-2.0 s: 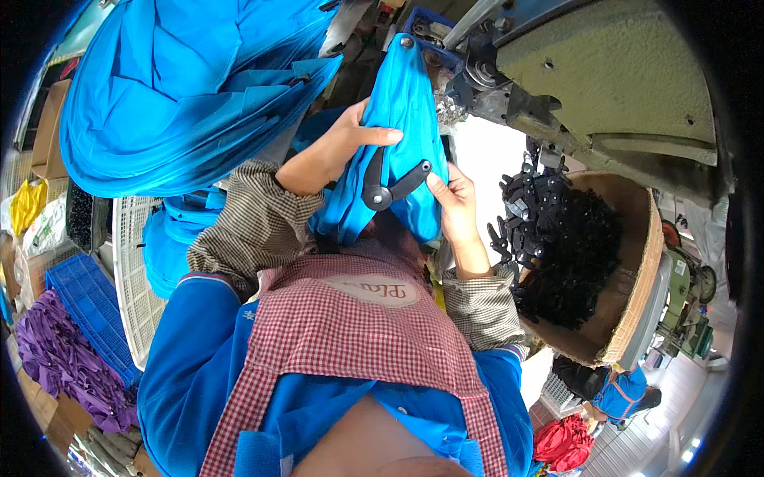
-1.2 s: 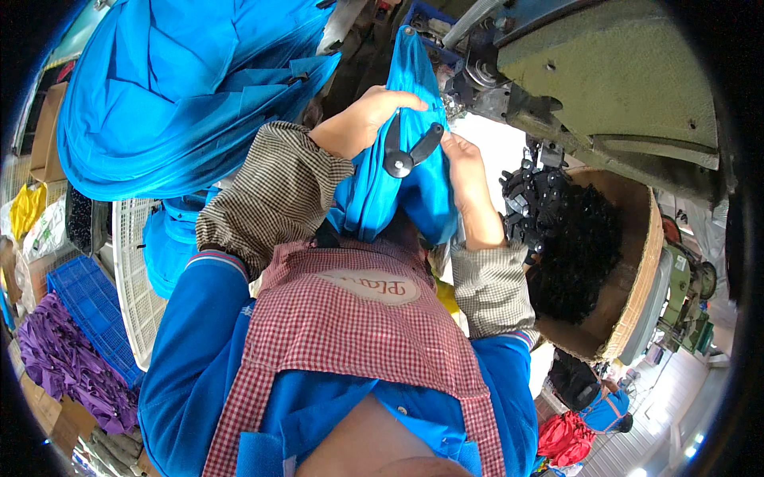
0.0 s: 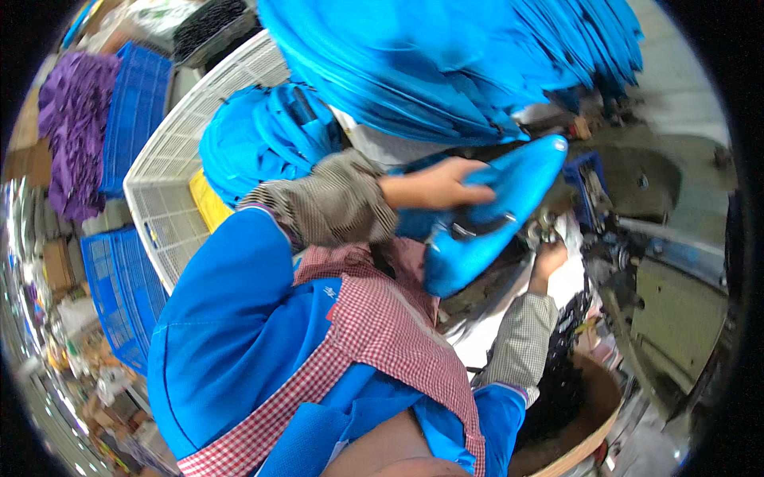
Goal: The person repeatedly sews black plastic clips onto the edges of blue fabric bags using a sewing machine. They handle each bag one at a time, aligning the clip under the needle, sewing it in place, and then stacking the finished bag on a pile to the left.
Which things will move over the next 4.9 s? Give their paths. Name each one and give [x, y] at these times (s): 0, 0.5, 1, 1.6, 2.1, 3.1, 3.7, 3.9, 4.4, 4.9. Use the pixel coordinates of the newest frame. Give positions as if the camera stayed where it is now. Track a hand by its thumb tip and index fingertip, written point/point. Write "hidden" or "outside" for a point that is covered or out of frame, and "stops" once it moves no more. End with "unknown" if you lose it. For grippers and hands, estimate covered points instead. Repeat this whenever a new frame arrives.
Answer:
blue fabric bag: [495, 215] [237, 159] [289, 125] stops
blue fabric bag: [406, 60] [406, 60] [419, 65] [199, 263] [471, 285] [504, 260] [520, 265] [522, 270] [516, 263] [512, 256]
black hinged plastic clip: hidden hidden hidden hidden hidden hidden [534, 326] [542, 309] [541, 277] [544, 241]
left hand: [491, 201]/[492, 182] [304, 195]/[293, 174] [402, 86]/[408, 68] [33, 250]/[43, 236] [480, 259]/[471, 254] [545, 237]/[538, 237] [528, 236]/[523, 237] [533, 239]/[529, 240] stops
right hand: [547, 241]/[549, 230] [553, 227]/[552, 229] [566, 231]/[563, 230] [561, 246]/[557, 242] [514, 274]/[520, 265] [559, 226]/[562, 221] [526, 329]/[544, 323] [537, 319]/[544, 310] [564, 291]/[562, 274] [533, 259]/[555, 243]

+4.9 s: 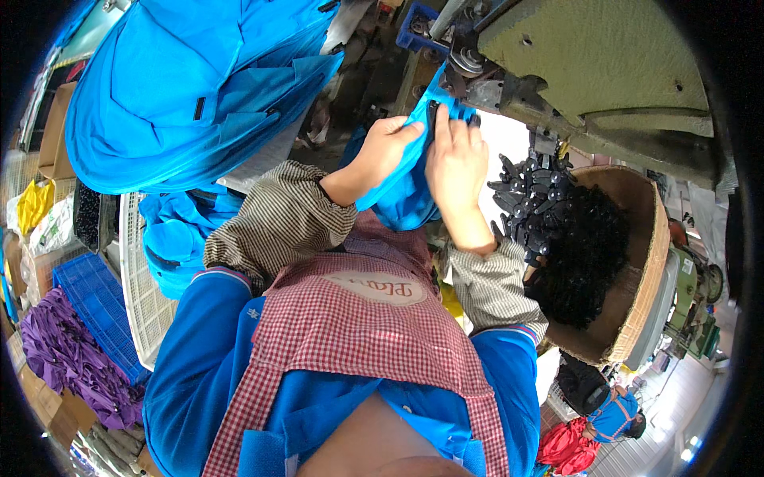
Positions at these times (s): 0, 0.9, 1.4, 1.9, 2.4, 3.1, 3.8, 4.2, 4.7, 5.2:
blue fabric bag: [412, 161] [394, 189] [380, 182] [405, 151] [415, 139] [410, 144] [415, 143] [412, 152] [361, 185] [355, 230]
black hinged plastic clip: [434, 119] [394, 232] [370, 233] [360, 182] [383, 144] [401, 149] [413, 144] [413, 143] [371, 223] [276, 230]
left hand: [422, 127]/[430, 130] [406, 242]/[414, 227] [386, 209]/[384, 204] [413, 147]/[408, 131] [428, 104]/[425, 102] [432, 100]/[435, 104] [419, 140]/[424, 136] [420, 141]/[422, 139] [365, 221]/[372, 196] [255, 281]/[248, 272]
right hand: [442, 142]/[445, 111] [449, 109]/[450, 103] [445, 98]/[442, 99] [445, 152]/[430, 147] [463, 113]/[448, 115] [430, 147]/[418, 163] [478, 115]/[480, 114] [446, 107]/[449, 91] [450, 95]/[445, 95] [447, 194]/[426, 189]

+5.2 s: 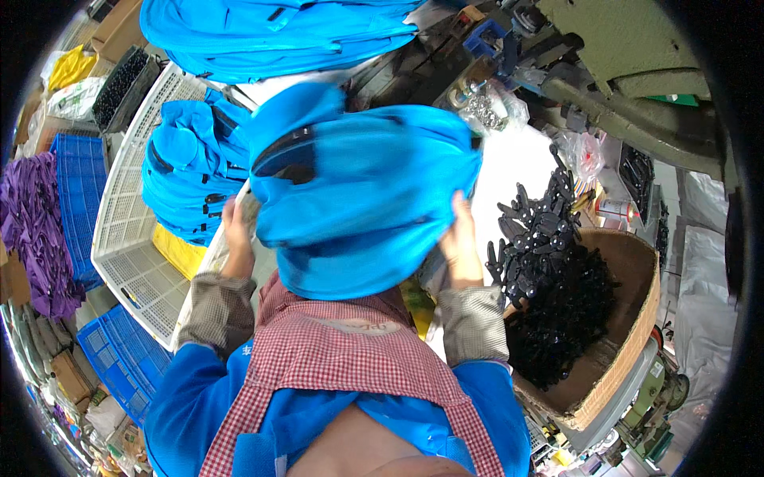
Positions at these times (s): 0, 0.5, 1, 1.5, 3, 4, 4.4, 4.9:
blue fabric bag: [358, 191] [422, 211] [428, 172] [432, 138] [428, 141] [432, 111] [431, 123] [434, 126]
black hinged plastic clip: hidden hidden hidden hidden [472, 139] [424, 138] [430, 137] [447, 125]
left hand: [238, 204]/[235, 195] [423, 212]/[421, 201] [461, 150]/[459, 143] [475, 93]/[471, 105] [459, 100]/[455, 108] [437, 91]/[449, 101] [464, 97]/[470, 95] [481, 87]/[484, 89]
right hand: [461, 190]/[442, 182] [447, 194]/[449, 185] [481, 135]/[476, 128] [484, 95]/[487, 89] [506, 137]/[507, 149] [497, 93]/[491, 98] [450, 151]/[447, 141] [471, 131]/[463, 121]

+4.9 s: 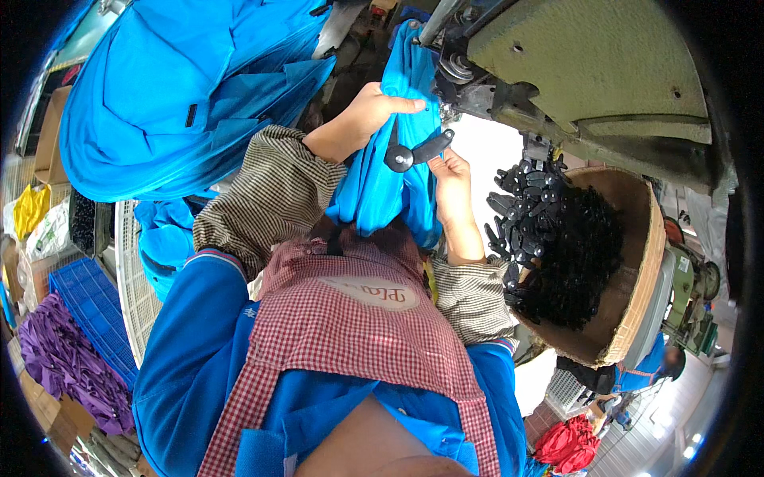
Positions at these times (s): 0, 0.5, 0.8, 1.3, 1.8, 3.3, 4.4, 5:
blue fabric bag: [392, 149] [391, 148] [392, 145] [400, 176] [209, 262] [180, 242] stops
blue fabric bag: [177, 98] [177, 98] [177, 98] [177, 98] [177, 98] [261, 415] [367, 206] [414, 182]
black hinged plastic clip: [403, 154] [411, 146] [408, 150] [426, 138] [190, 356] hidden hidden hidden
left hand: [422, 102]/[425, 99] [405, 98]/[412, 100] [399, 128]/[402, 112] [414, 123]/[412, 112] [180, 334]/[157, 309] [137, 456]/[144, 447] [356, 211]/[343, 218] [421, 175]/[413, 174]
right hand: [428, 150]/[417, 140] [427, 127]/[426, 151] [418, 132]/[424, 158] [435, 113]/[434, 104] [451, 104]/[453, 103] [435, 90]/[435, 90] [431, 102]/[432, 100] [443, 150]/[451, 135]

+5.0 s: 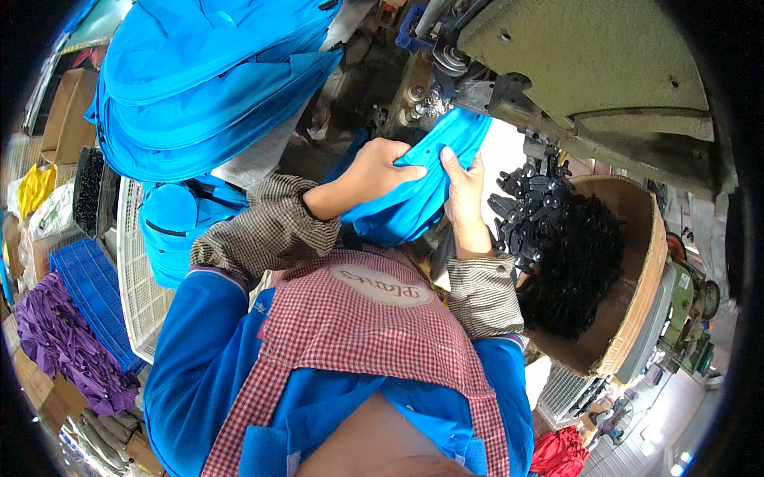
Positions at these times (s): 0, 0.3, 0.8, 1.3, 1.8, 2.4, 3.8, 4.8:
blue fabric bag: [412, 179] [409, 172] [411, 154] [419, 157] [397, 164] [399, 160] [366, 158] [400, 143]
black hinged plastic clip: hidden hidden hidden [496, 177] [429, 152] [405, 139] [332, 198] [373, 132]
left hand: [419, 173]/[412, 172] [425, 145]/[423, 149] [402, 133]/[406, 134] [400, 133]/[405, 136] [407, 136]/[416, 140] [406, 127]/[414, 136] [372, 150]/[375, 152] [427, 101]/[426, 92]
right hand: [442, 148]/[452, 134] [440, 122]/[449, 109] [453, 156]/[450, 150] [497, 165]/[490, 154] [438, 118]/[438, 123] [464, 122]/[461, 133] [400, 180]/[396, 164] [430, 117]/[428, 112]

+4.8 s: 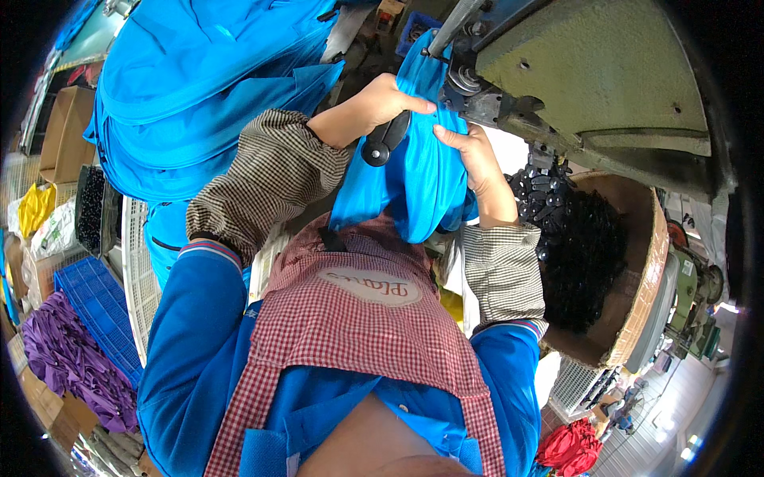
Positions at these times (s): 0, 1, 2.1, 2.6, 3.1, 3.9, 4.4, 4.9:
blue fabric bag: [412, 155] [408, 139] [398, 161] [341, 222] [361, 237] [433, 213] [404, 177] [399, 174]
black hinged plastic clip: [382, 143] [432, 154] [389, 205] [306, 237] hidden hidden hidden hidden
left hand: [434, 111]/[432, 101] [425, 106]/[427, 114] [397, 212]/[400, 177] [293, 247]/[297, 219] [323, 243]/[305, 216] [444, 208]/[444, 198] [434, 137]/[437, 130] [427, 129]/[428, 128]
right hand: [437, 127]/[434, 121] [451, 140]/[434, 155] [453, 117]/[456, 110] [457, 128]/[448, 130] [392, 256]/[383, 250] [465, 185]/[462, 176] [446, 115]/[444, 104] [437, 107]/[428, 104]

